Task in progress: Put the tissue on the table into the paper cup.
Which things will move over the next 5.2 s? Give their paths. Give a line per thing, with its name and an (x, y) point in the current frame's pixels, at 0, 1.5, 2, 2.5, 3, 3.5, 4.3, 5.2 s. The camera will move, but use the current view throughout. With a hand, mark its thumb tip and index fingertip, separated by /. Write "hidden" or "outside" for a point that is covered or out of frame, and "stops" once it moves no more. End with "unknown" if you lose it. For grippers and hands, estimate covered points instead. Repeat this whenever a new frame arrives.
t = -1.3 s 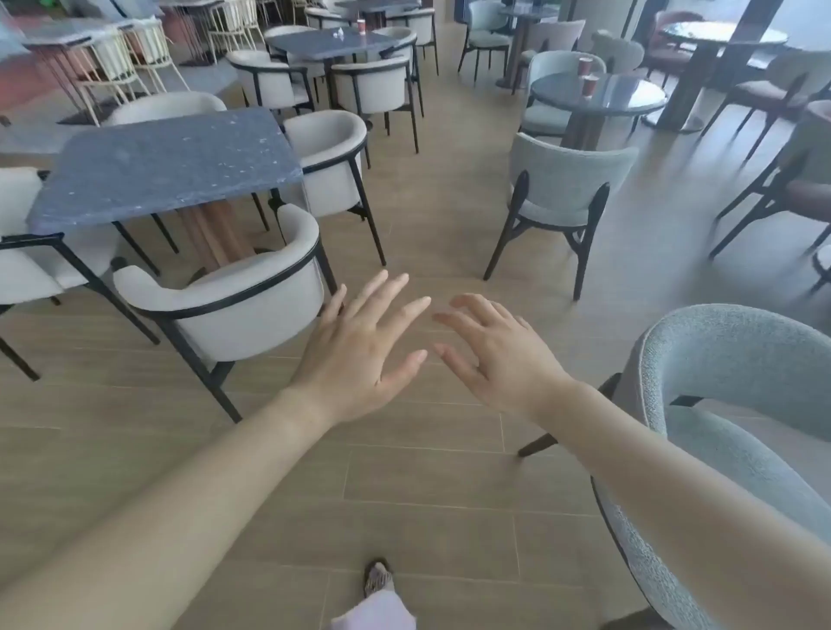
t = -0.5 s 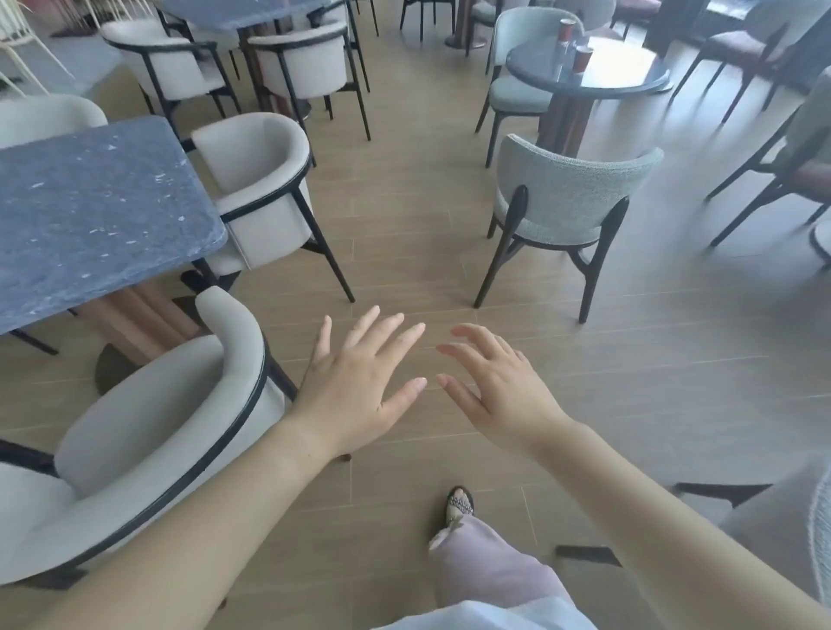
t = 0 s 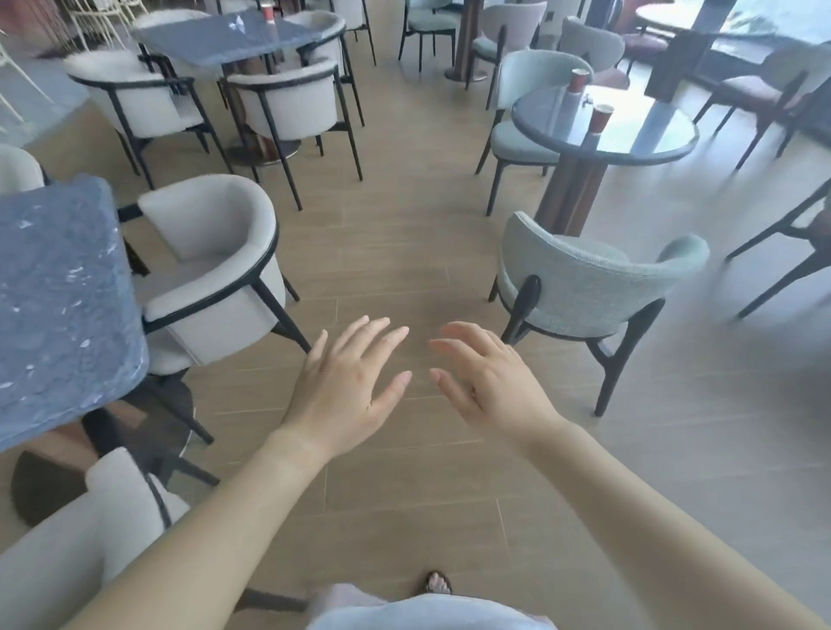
left hand: (406, 368)/(404, 325) (372, 41)/(371, 37) (365, 9)/(364, 8) outside outside outside outside outside
right hand: (433, 371)/(435, 346) (379, 43)/(378, 45) (370, 12)/(370, 13) outside/(378, 1) outside outside outside (267, 5)/(262, 5)

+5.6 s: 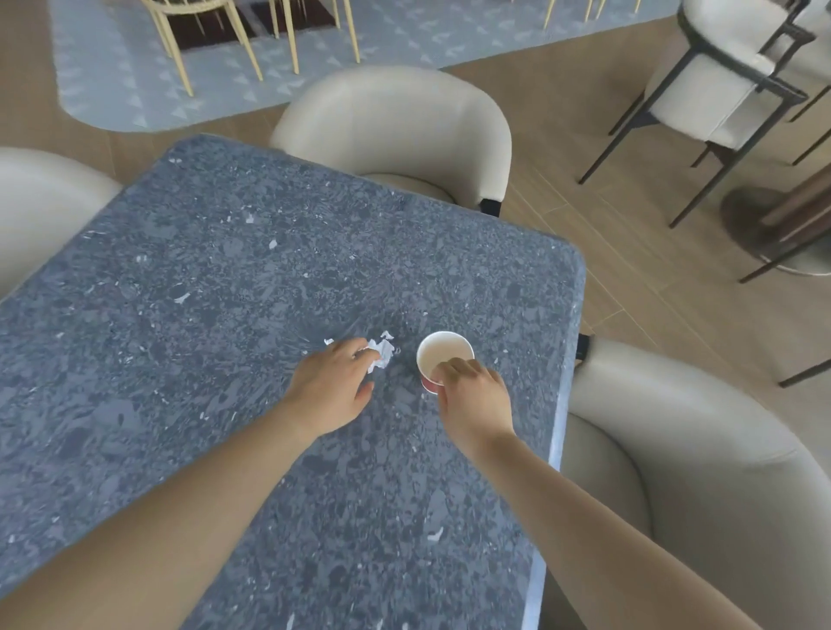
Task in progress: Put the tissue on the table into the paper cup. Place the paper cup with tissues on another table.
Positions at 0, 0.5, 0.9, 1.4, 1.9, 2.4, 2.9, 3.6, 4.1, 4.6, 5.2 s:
red paper cup: (443, 360) (436, 337) (436, 338) (429, 371) (433, 372) (425, 365) (447, 337) (522, 420) outside hidden hidden
crumpled white tissue: (380, 352) (375, 350) (384, 380) (407, 360) (432, 371) hidden hidden hidden hidden hidden hidden
left hand: (371, 381)/(374, 355) (372, 358)/(364, 336) (368, 375)/(381, 365) (389, 357)/(405, 349) (420, 383)/(436, 343) (384, 352)/(386, 328) (385, 336)/(391, 332) (507, 410)/(525, 402) outside unknown
right hand: (447, 384)/(437, 371) (435, 368)/(425, 353) (438, 370)/(430, 359) (451, 401)/(444, 381) (472, 400)/(464, 370) (442, 385)/(437, 372) (457, 367)/(453, 361) (543, 479)/(538, 463) outside unknown

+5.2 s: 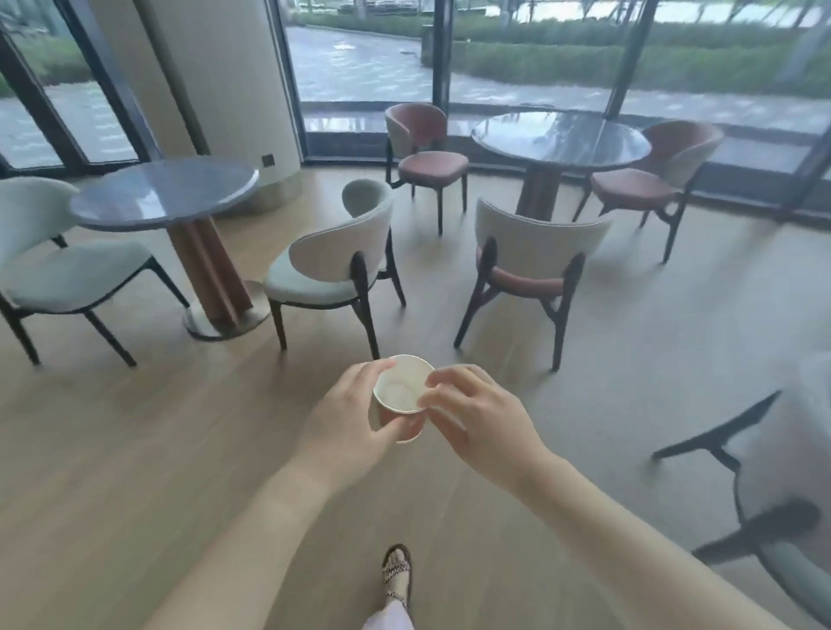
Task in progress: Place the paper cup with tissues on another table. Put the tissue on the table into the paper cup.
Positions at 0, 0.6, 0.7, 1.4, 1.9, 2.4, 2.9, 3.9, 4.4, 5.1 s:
red paper cup: (404, 395) (635, 290) (693, 301) outside outside outside outside outside outside outside
left hand: (422, 416)/(403, 357) (651, 293)/(654, 261) (703, 305)/(711, 270) outside outside outside outside outside outside outside
right hand: (428, 409)/(423, 406) (653, 305)/(652, 297) (715, 313)/(713, 309) outside outside outside outside outside outside outside

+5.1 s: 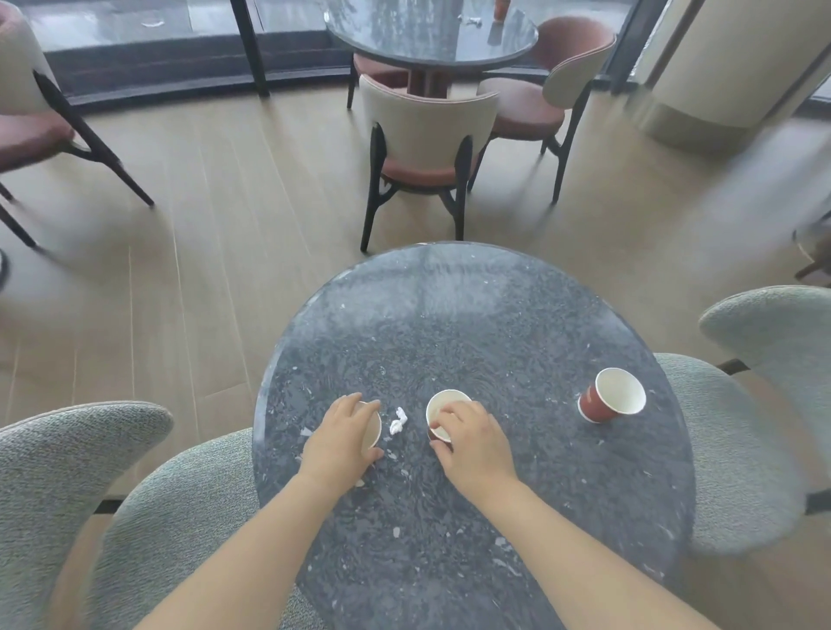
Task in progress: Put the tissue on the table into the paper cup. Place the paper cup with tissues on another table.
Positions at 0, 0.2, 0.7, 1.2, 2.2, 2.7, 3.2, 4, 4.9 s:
red paper cup: (447, 413) (451, 418) (451, 418) (451, 418) (451, 418) (448, 415) (471, 427) (642, 375) (621, 396)
red paper cup: (367, 427) (354, 425) (331, 425) (333, 424) (332, 434) (362, 430) (423, 437) (564, 416) (576, 447)
red paper cup: (612, 396) (612, 396) (612, 396) (612, 396) (612, 396) (612, 396) (612, 396) (612, 396) (617, 418)
small twisted white tissue: (397, 421) (397, 421) (397, 421) (378, 426) (336, 437) hidden hidden hidden hidden
left hand: (383, 443)/(377, 394) (370, 442)/(364, 393) (335, 442)/(330, 387) (339, 442)/(334, 385) (331, 458)/(315, 404) (360, 445)/(354, 446) (423, 456)/(412, 453) (562, 431)/(560, 429) (584, 450)/(578, 443)
right hand: (435, 444)/(432, 431) (398, 447)/(388, 431) (395, 460)/(376, 430) (405, 452)/(386, 448) (344, 424)/(336, 407) (434, 441)/(428, 415) (502, 438)/(491, 435) (676, 394)/(671, 393) (652, 417)/(637, 419)

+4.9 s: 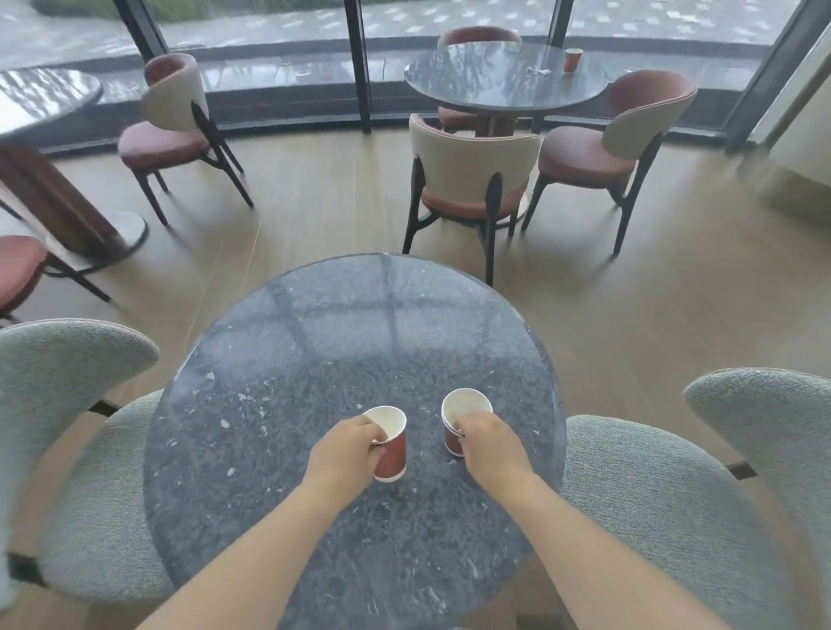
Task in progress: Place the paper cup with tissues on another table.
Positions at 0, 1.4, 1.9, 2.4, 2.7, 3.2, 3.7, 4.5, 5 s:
red paper cup: (465, 414) outside outside outside outside outside outside (7, 129) (158, 118)
red paper cup: (386, 442) outside outside outside outside outside outside outside (142, 98)
red paper cup: (458, 436) outside outside outside outside outside outside (1, 143) (148, 126)
left hand: (381, 442)/(385, 437) outside outside outside outside outside outside outside (138, 102)/(138, 102)
right hand: (473, 438)/(460, 436) outside outside outside outside outside outside outside (141, 117)/(140, 108)

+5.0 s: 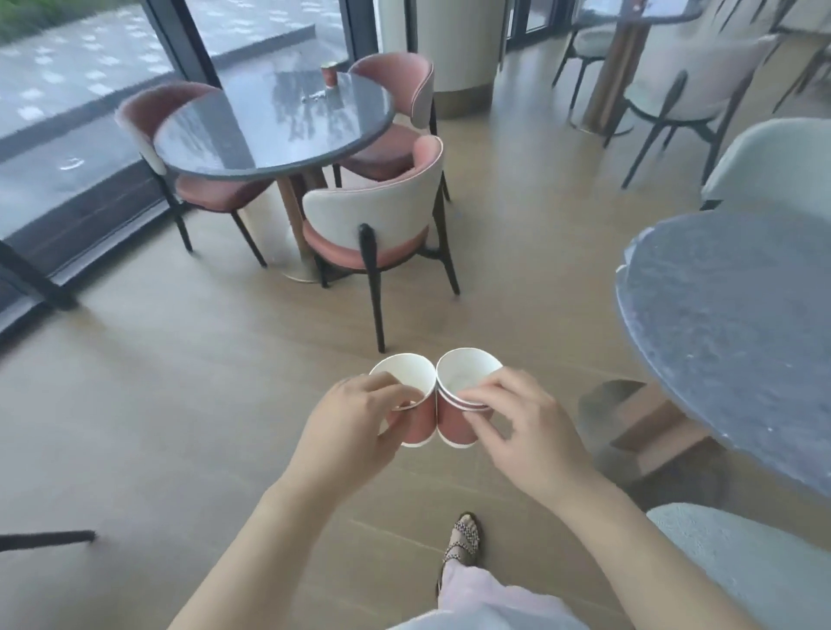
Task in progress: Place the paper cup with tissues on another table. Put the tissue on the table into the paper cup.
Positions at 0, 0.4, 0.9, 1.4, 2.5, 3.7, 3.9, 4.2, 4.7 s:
red paper cup: (466, 384) (497, 225) (495, 113) (526, 71) (447, 21) (358, 59) (348, 67) stops
red paper cup: (406, 397) (455, 224) (464, 109) (503, 72) (435, 23) (356, 62) (341, 71) stops
red paper cup: (458, 420) (490, 247) (487, 127) (520, 82) (450, 28) (365, 62) (355, 70) (347, 74) (343, 67)
left hand: (400, 416)/(419, 408) (450, 242)/(464, 233) (458, 119)/(467, 114) (499, 77)/(506, 75) (435, 30)/(439, 24) (361, 63)/(360, 62) (347, 70)/(345, 73) (348, 76)/(342, 79) (318, 66)/(317, 68)
right hand: (473, 411)/(463, 400) (498, 242)/(493, 230) (495, 122)/(491, 115) (526, 75)/(523, 71) (453, 24)/(449, 18) (365, 58)/(363, 59) (354, 66)/(352, 67) (351, 72)/(348, 72) (321, 63)/(318, 66)

